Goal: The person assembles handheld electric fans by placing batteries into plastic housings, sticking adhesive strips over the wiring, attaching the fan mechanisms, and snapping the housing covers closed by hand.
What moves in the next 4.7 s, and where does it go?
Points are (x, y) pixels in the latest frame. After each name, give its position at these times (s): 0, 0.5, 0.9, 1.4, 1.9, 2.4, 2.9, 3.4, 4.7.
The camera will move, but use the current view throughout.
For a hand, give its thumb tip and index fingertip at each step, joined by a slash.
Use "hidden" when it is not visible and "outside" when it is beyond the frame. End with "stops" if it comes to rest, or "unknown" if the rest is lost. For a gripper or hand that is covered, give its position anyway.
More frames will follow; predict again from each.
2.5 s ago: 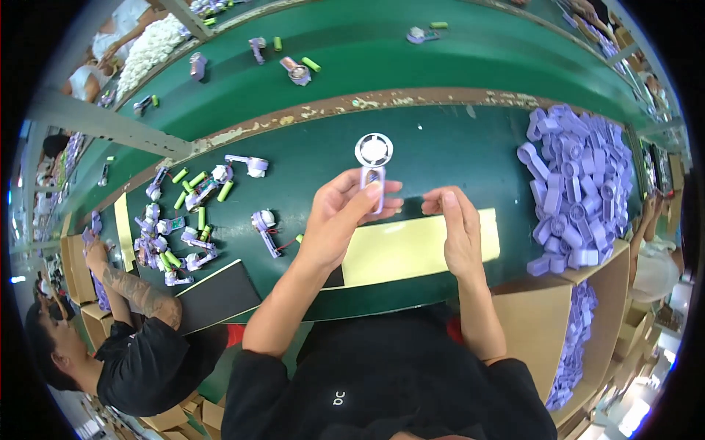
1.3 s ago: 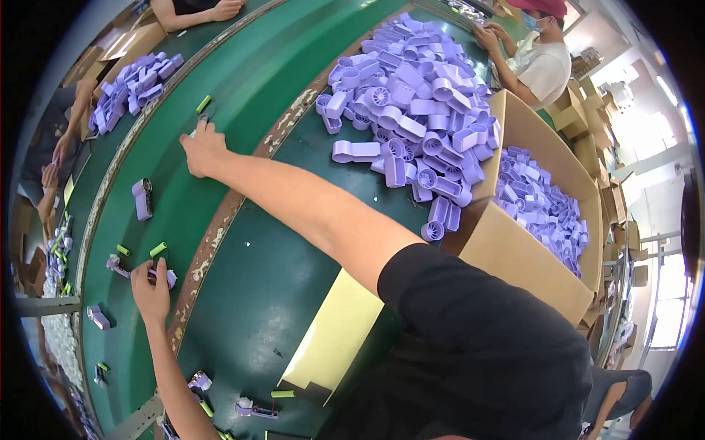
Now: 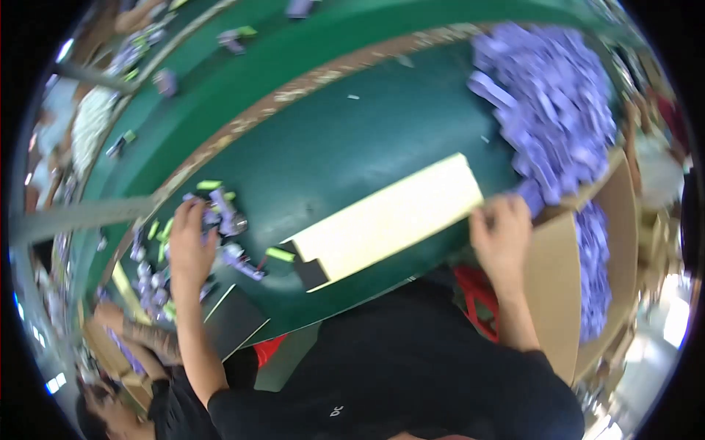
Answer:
fan mechanism with green battery: (231, 41) (231, 41) (250, 35) (451, 185) (446, 220) (441, 221) (464, 172) (456, 166) (378, 179)
purple plastic fan housing: hidden hidden (522, 168) (522, 168) (522, 172) (475, 153) (302, 170) (306, 195) (348, 197)
left hand: (208, 236)/(200, 205) (243, 69)/(232, 50) (263, 49)/(254, 52) (374, 201)/(377, 190) (498, 186)/(505, 172) (455, 171)/(463, 129) (279, 213)/(265, 157) (273, 189)/(298, 159) (340, 203)/(351, 163)
right hand: (467, 209)/(480, 210) (487, 183)/(500, 194) (479, 195)/(487, 198) (424, 217)/(428, 163) (439, 237)/(441, 216) (432, 241)/(434, 218) (458, 192)/(468, 175) (460, 185)/(464, 160) (401, 195)/(394, 162)

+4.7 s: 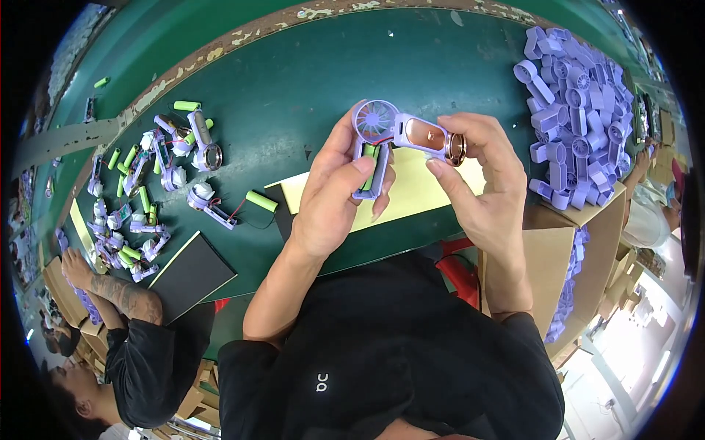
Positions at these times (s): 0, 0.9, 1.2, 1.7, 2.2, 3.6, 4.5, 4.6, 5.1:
fan mechanism with green battery: (430, 139) (423, 150) (425, 154) (423, 147) (283, 117) (308, 160) (304, 160) (307, 159) (341, 162)
purple plastic fan housing: (372, 147) (368, 142) (371, 143) (370, 148) (242, 124) (275, 174) (275, 172) (278, 170) (311, 170)
black adhesive strip: hidden hidden hidden hidden hidden hidden (312, 236) (323, 230) (331, 212)
left hand: (364, 153)/(379, 107) (365, 154)/(351, 95) (368, 151)/(354, 94) (361, 172)/(353, 103) (241, 144)/(237, 89) (284, 198)/(258, 147) (287, 193)/(255, 146) (289, 194)/(258, 144) (314, 214)/(288, 127)
right hand: (434, 161)/(442, 123) (432, 171)/(441, 137) (431, 173)/(441, 142) (424, 166)/(431, 133) (348, 213)/(344, 195) (311, 174)/(307, 157) (320, 233)/(320, 224) (333, 232)/(336, 222) (354, 209)/(359, 198)

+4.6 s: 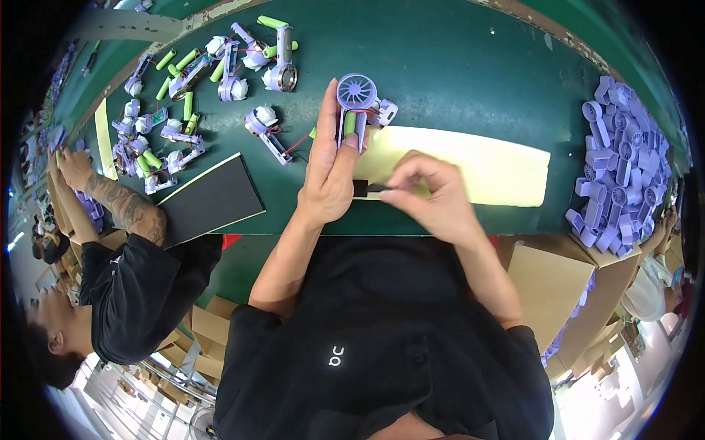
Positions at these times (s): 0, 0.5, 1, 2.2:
fan mechanism with green battery: (384, 112) (431, 122) hidden hidden
purple plastic fan housing: (355, 112) (403, 116) (406, 108) (415, 104)
black adhesive strip: (378, 188) (416, 163) (409, 134) hidden
left hand: (356, 141)/(337, 82) (397, 161)/(383, 73) (403, 160)/(380, 74) (411, 139)/(395, 69)
right hand: (386, 193)/(394, 184) (440, 168)/(447, 159) (443, 147)/(438, 143) (431, 133)/(432, 126)

